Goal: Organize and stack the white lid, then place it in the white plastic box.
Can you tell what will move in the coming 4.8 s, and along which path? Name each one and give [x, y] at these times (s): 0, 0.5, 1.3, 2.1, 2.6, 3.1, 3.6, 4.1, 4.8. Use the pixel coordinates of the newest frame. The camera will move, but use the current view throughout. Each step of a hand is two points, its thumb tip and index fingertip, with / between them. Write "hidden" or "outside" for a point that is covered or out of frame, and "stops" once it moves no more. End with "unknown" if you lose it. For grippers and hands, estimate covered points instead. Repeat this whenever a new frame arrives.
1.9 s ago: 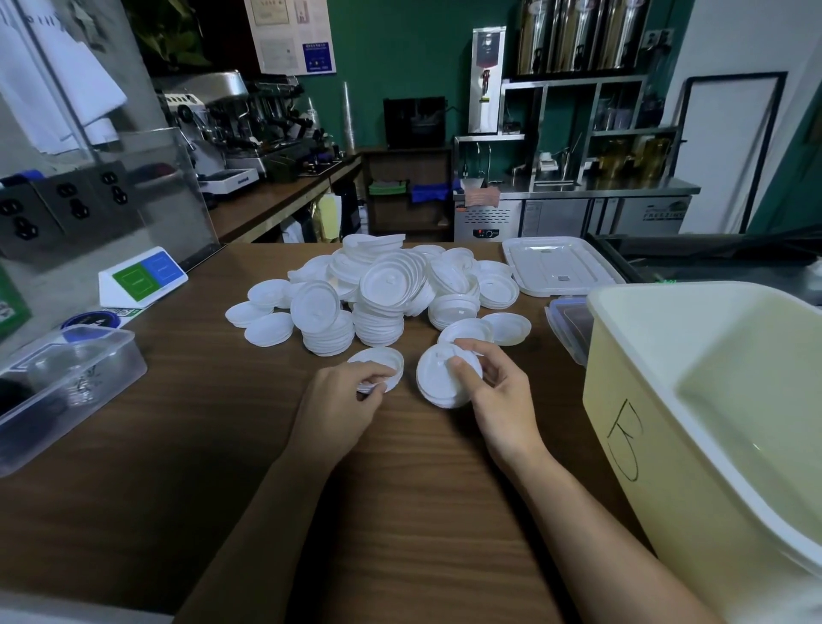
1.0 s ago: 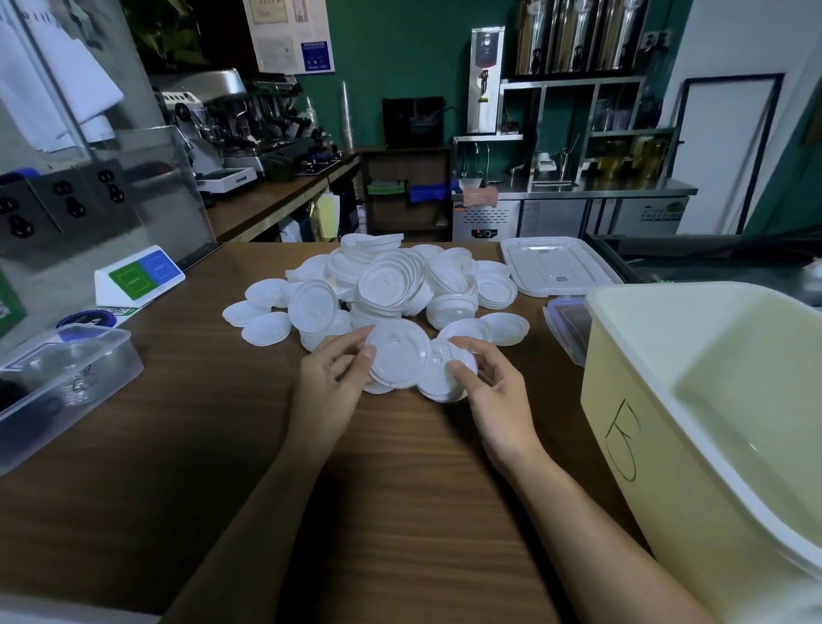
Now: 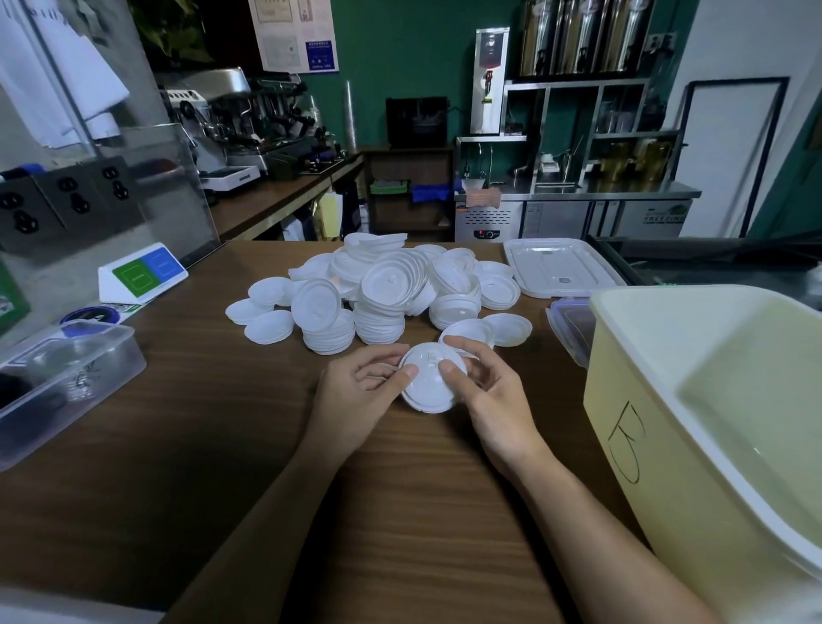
stack of white lids: [433, 380] [450, 375] [444, 376] [417, 378] [419, 377] [422, 374] [438, 367] [443, 371] [433, 374]
white plastic lid: [433, 376] [451, 371] hidden hidden hidden hidden hidden hidden hidden
white plastic lid: [382, 372] [383, 367] [416, 368] [416, 374] [419, 374] [423, 371] [439, 364] hidden hidden
white plastic lid: [316, 305] [316, 305] [316, 305] [316, 305] [316, 305] [334, 323] [371, 334] [407, 365] [433, 369]
white plastic lid: [329, 338] [329, 338] [329, 338] [329, 338] [329, 338] [339, 343] [366, 366] stops
left hand: [410, 369]/[405, 347] [381, 389]/[385, 384] [389, 364]/[399, 344] [401, 363]/[398, 341] [335, 336]/[329, 313] [341, 352]/[345, 339] [366, 342]/[361, 331] [393, 349]/[397, 316] [415, 361]/[411, 341]
right hand: [441, 364]/[442, 340] [457, 366]/[457, 344] [450, 363]/[447, 344] [423, 374]/[425, 344] [423, 375]/[426, 345] [425, 371]/[430, 341] [437, 362]/[448, 337] [446, 355]/[440, 336] [440, 355]/[442, 336]

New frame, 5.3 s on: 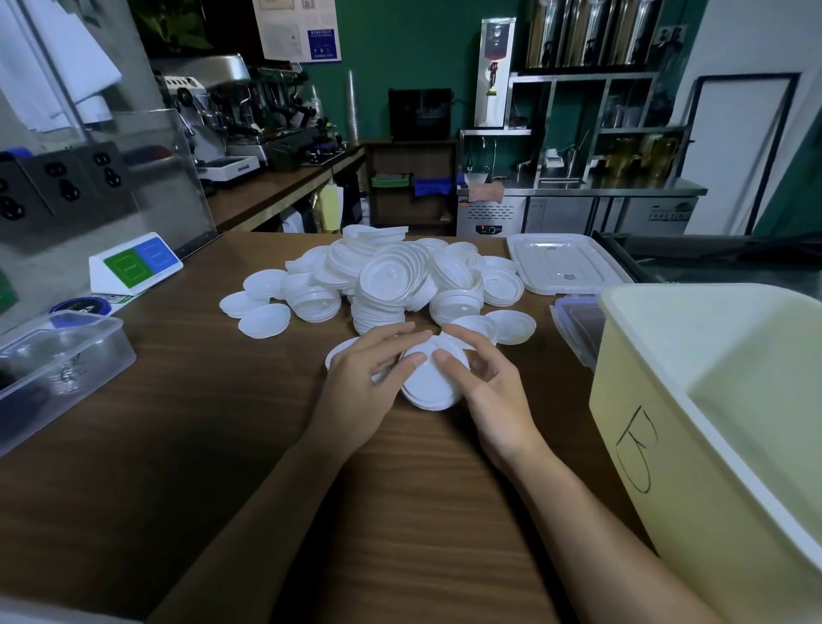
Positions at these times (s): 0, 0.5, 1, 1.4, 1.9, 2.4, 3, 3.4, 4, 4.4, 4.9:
stack of white lids: [433, 376] [430, 368] [440, 361] [439, 364] [435, 360] [438, 367] [428, 378] [432, 376] [427, 376] [437, 367] [440, 367]
white plastic lid: hidden hidden [367, 356] [370, 349] [373, 320] [393, 347] [427, 372] [432, 371] [427, 371] [437, 364] [440, 363]
white plastic lid: hidden hidden hidden hidden [370, 364] hidden hidden hidden hidden [370, 356] [378, 338]
left hand: [415, 355]/[422, 330] [409, 350]/[407, 329] [369, 371]/[379, 351] [378, 371]/[368, 355] [348, 322]/[344, 303] [369, 333]/[386, 298] [414, 351]/[408, 318] [416, 359]/[416, 342] [417, 359]/[414, 335] [377, 376]/[386, 357] [378, 352]/[372, 327]

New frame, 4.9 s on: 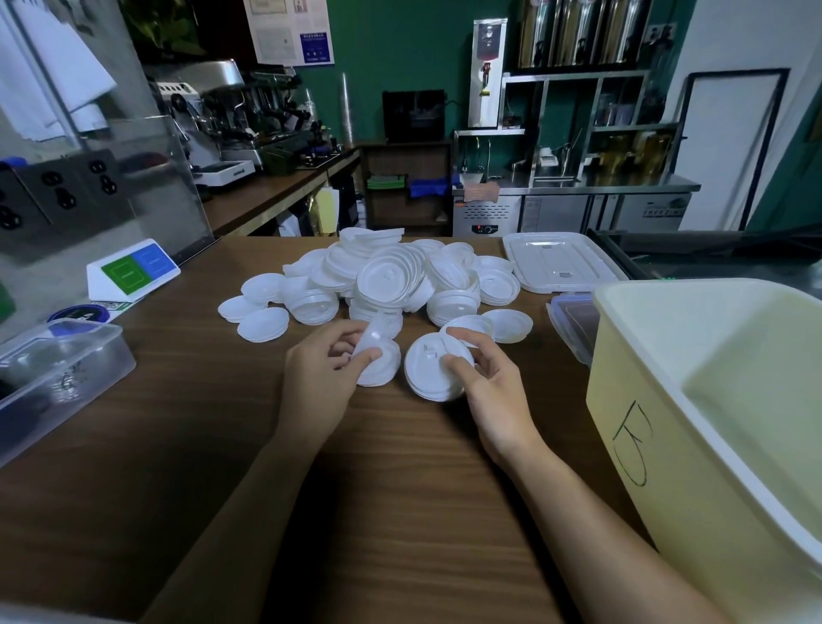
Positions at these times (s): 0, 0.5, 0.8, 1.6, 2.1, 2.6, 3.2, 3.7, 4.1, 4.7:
white plastic lid: [376, 340] [415, 354] [432, 366] [435, 360] [445, 357] [447, 357] hidden hidden hidden hidden
white plastic lid: [378, 364] hidden hidden hidden [377, 354] [380, 353] [406, 353] [431, 366] [429, 362] [451, 354]
left hand: [376, 353]/[370, 329] [389, 348]/[393, 330] [405, 362]/[406, 347] [410, 365]/[403, 338] [372, 385]/[379, 375] [386, 371]/[373, 355] [379, 345]/[384, 323] [403, 354]/[406, 333] [403, 352]/[406, 331] [391, 382]/[395, 365]
right hand: [444, 358]/[444, 332] [447, 344]/[445, 328] [438, 355]/[440, 332] [438, 351]/[444, 326] [452, 351]/[452, 325] [451, 349]/[457, 324] [450, 349]/[452, 325] [433, 354]/[438, 332] [435, 351]/[438, 326] [455, 341]/[460, 323]

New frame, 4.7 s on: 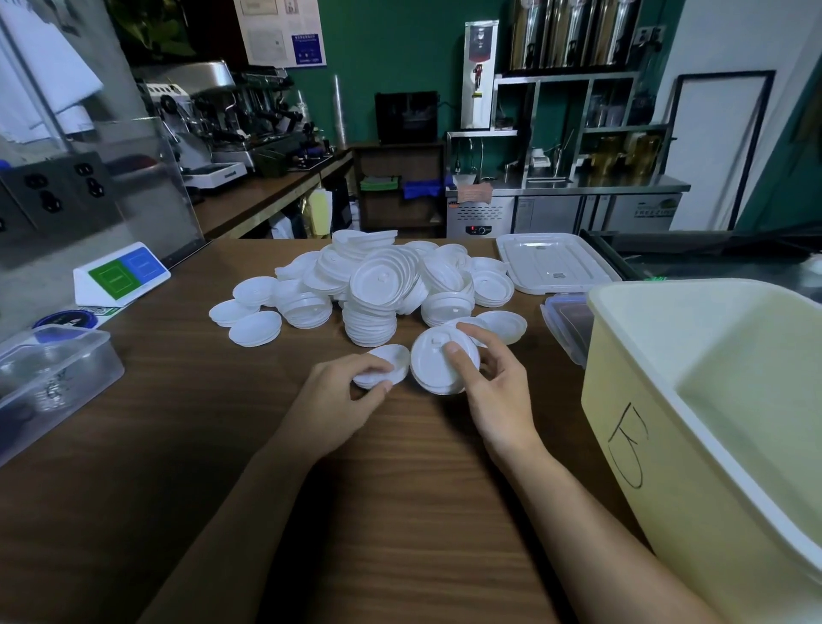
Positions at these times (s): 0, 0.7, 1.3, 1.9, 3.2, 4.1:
stack of white lids: [444, 360] [443, 363] [444, 362] [428, 376] [421, 375] [444, 359]
white plastic lid: [383, 364] [380, 366] [381, 353] [400, 366] [422, 371] [446, 357]
white plastic lid: [385, 369] [385, 369] [385, 369] hidden hidden [380, 339]
left hand: [385, 385]/[389, 368] [385, 389]/[372, 379] [380, 375]/[371, 357] [385, 352]/[392, 318] [399, 353]/[406, 335] [375, 353]/[365, 320]
right hand: [449, 344]/[455, 325] [447, 346]/[454, 328] [449, 357]/[454, 328] [432, 355]/[423, 332] [430, 356]/[428, 334] [443, 363]/[456, 329]

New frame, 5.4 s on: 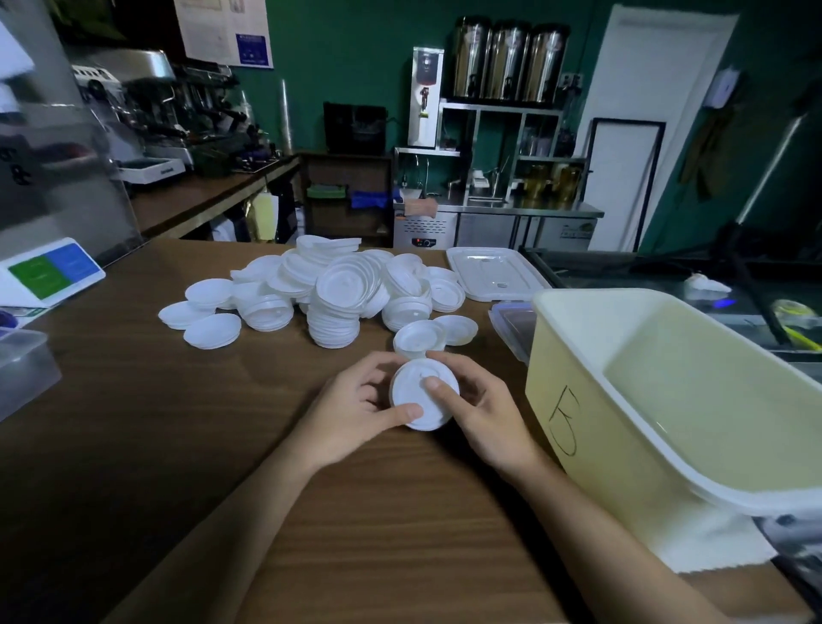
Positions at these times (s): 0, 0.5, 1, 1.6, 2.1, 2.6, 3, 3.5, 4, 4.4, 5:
stack of white lids: [424, 395] [465, 388] [465, 385] [454, 373] [453, 366] [437, 380] [450, 370] stops
white plastic lid: [424, 391] [465, 382] [466, 380] [453, 368] hidden hidden hidden hidden hidden hidden hidden
white plastic lid: [419, 337] [419, 337] [419, 339] [383, 346] [399, 336] [437, 375] [450, 363] [449, 363] [450, 365] [450, 365] hidden
white plastic lid: hidden hidden hidden hidden [398, 351] [398, 351] [398, 351] [398, 351] [399, 352] [411, 334] [430, 328]
white plastic lid: [419, 346] [419, 346] [423, 347] [381, 365] [397, 363] stops
left hand: [419, 411]/[411, 363] [385, 387]/[394, 368] [411, 365]/[420, 354] [397, 372]/[380, 362] [382, 322]/[391, 306] [430, 354]/[429, 339] [437, 362]/[441, 340] [424, 353]/[423, 344] [389, 385]/[382, 374] [396, 353]/[382, 347] [384, 327]/[390, 324]
right hand: [430, 380]/[429, 358] [468, 368]/[476, 360] [471, 380]/[480, 357] [455, 363]/[463, 345] [459, 353]/[461, 333] [446, 355]/[434, 350] [459, 352]/[455, 337] [455, 352]/[458, 337] [454, 354]/[457, 339] [460, 366]/[456, 342] [456, 353]/[461, 330]

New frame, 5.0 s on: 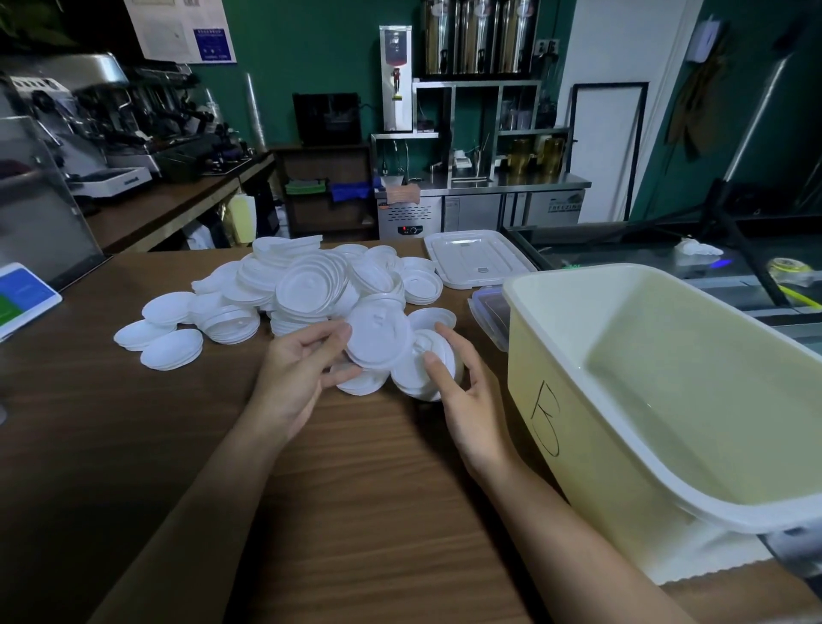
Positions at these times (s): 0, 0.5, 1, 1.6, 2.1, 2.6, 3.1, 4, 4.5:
stack of white lids: [424, 367] [420, 373] [419, 371] [444, 364] [436, 367] [425, 367] [420, 370] [422, 381] [436, 373]
white plastic lid: [378, 335] [416, 363] [418, 365] [442, 358] [430, 361] hidden hidden hidden hidden
white plastic lid: [361, 377] hidden hidden [390, 364] [369, 360] [383, 368] [387, 364] [410, 368] [419, 354]
left hand: [346, 332]/[353, 327] [387, 360]/[388, 349] [395, 364]/[393, 351] [385, 394]/[387, 370] [361, 367]/[365, 365] [373, 343]/[390, 333] [384, 342]/[387, 331] [392, 348]/[403, 347] [414, 344]/[431, 325]
right hand: [425, 353]/[430, 326] [436, 345]/[423, 333] [431, 355]/[424, 336] [449, 345]/[451, 331] [446, 351]/[444, 330] [427, 360]/[423, 330] [418, 354]/[413, 338] [425, 371]/[424, 349] [447, 356]/[445, 341]

